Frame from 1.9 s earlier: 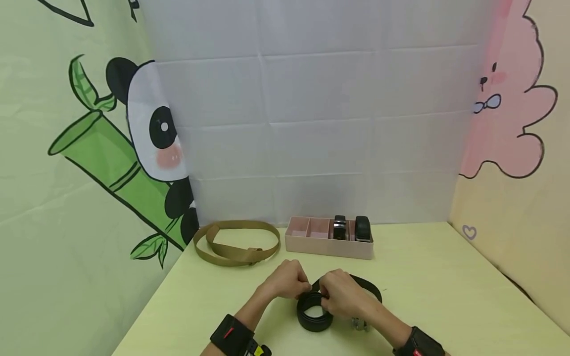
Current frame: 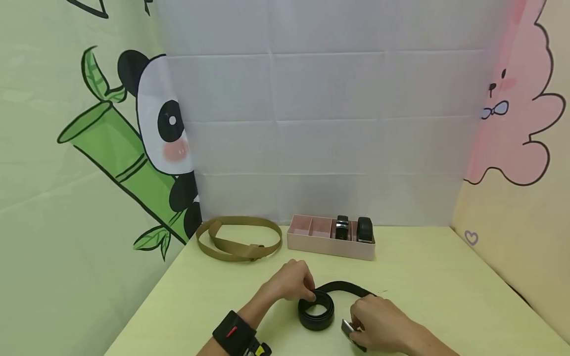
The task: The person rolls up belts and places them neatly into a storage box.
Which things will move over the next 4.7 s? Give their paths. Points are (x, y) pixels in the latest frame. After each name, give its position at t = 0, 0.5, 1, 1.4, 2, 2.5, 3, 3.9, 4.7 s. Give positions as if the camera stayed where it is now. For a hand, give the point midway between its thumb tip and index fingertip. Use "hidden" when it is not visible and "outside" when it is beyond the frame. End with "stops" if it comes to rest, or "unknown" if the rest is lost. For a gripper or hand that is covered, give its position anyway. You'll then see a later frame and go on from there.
black leather belt with silver buckle: (320, 311) (322, 304) (319, 314) (318, 315) (303, 313) (316, 316) (318, 318) (318, 313) (318, 318)
left hand: (305, 296) (306, 297) (306, 296) (306, 297) (307, 297) (308, 297) (308, 294) (272, 294) (304, 294)
right hand: (344, 335) (289, 349) (337, 324) (342, 337) (305, 335) (317, 294) (318, 297) (323, 301) (320, 306)

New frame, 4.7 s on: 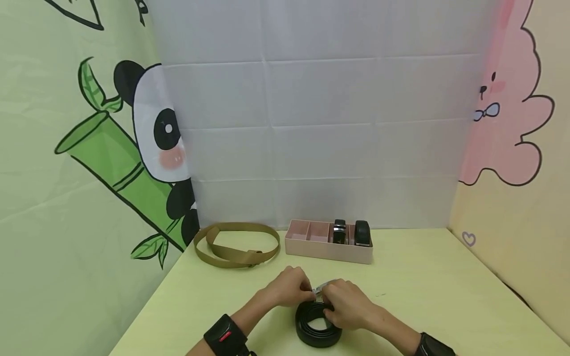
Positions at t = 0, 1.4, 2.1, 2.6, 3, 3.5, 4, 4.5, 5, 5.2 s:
black leather belt with silver buckle: (317, 322) (315, 325) (315, 325) (310, 303) (316, 281) (316, 268) (315, 269) (316, 270) (324, 253) (323, 237)
left hand: (303, 299) (299, 306) (299, 311) (298, 291) (305, 266) (299, 252) (299, 251) (300, 250) (299, 241) (306, 235)
right hand: (319, 310) (316, 312) (314, 310) (321, 280) (319, 274) (316, 271) (314, 274) (315, 270) (321, 253) (318, 238)

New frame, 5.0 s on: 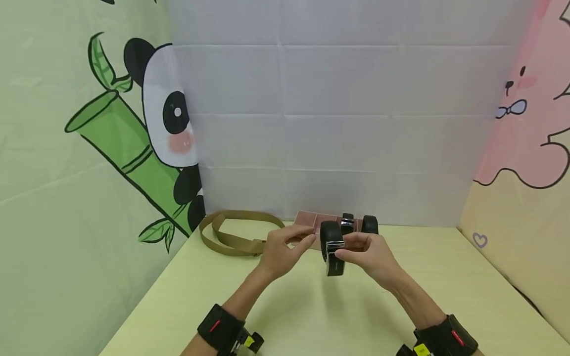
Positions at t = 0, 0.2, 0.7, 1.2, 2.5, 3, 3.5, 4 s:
black leather belt with silver buckle: (332, 247) (332, 231) (324, 211) (324, 214) (323, 224) stops
tan canvas belt: (241, 238) (241, 238) (241, 238) (241, 238) (241, 238) (241, 230) (242, 240) (263, 259)
left hand: (308, 234) (316, 228) (313, 212) (314, 215) (305, 231) (249, 244) (234, 261) (269, 300)
right hand: (329, 248) (327, 232) (317, 212) (316, 215) (320, 231) (276, 247) (267, 260) (310, 291)

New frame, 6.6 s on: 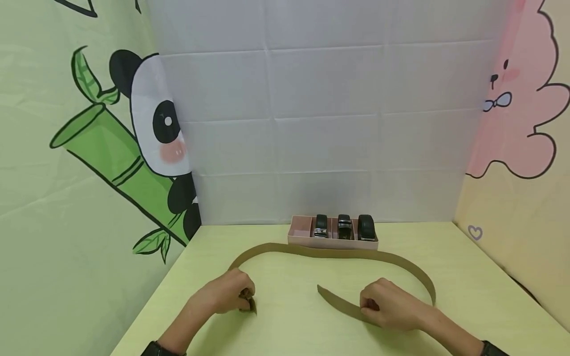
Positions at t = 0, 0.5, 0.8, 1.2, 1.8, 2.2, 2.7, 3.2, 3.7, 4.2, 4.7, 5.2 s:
tan canvas belt: (331, 277) (329, 285) (328, 291) (337, 299) (337, 302) (335, 303) (337, 306) (339, 306) (323, 303) (320, 302) (325, 305) (329, 290)
left hand: (236, 303) (227, 305) (258, 328) (323, 355) (305, 298) (300, 289) (318, 287) (301, 259) (275, 270) (264, 292) (306, 269) (269, 273)
right hand: (356, 314) (351, 315) (345, 314) (336, 313) (329, 313) (324, 304) (326, 283) (328, 284) (338, 276) (336, 275) (333, 276) (344, 272)

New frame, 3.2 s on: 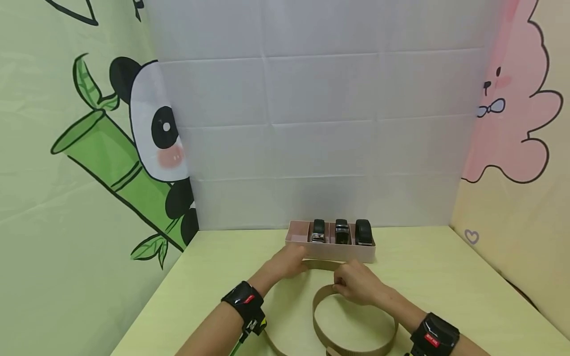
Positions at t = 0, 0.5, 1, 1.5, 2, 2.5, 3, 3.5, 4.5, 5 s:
tan canvas belt: (337, 311) (321, 307) (318, 307) (322, 310) (326, 294) (326, 296) (327, 297) (325, 291) (312, 294) (311, 295)
left hand: (299, 264) (272, 275) (261, 297) (304, 274) (266, 278) (292, 269) (313, 273) (301, 277) stops
right hand: (326, 288) (335, 280) (334, 279) (331, 281) (342, 276) (329, 280) (327, 279) (326, 279) outside outside

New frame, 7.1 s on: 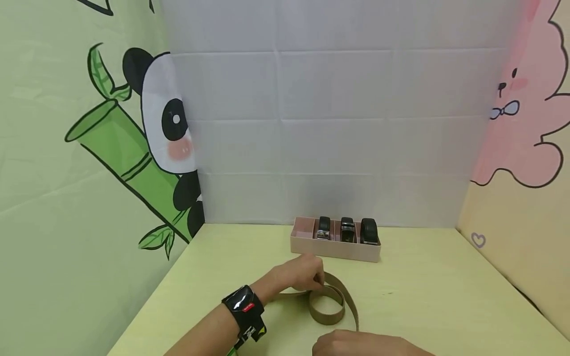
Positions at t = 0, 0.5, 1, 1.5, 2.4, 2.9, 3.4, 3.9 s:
tan canvas belt: (327, 303) (317, 303) (330, 304) (333, 301) (347, 301) (345, 308) stops
left hand: (312, 288) (302, 285) (299, 286) (300, 287) (306, 295) (308, 295) (312, 297) (294, 261)
right hand: outside (362, 326) (363, 302) (325, 352) (369, 321) (329, 299) (320, 296) (322, 297)

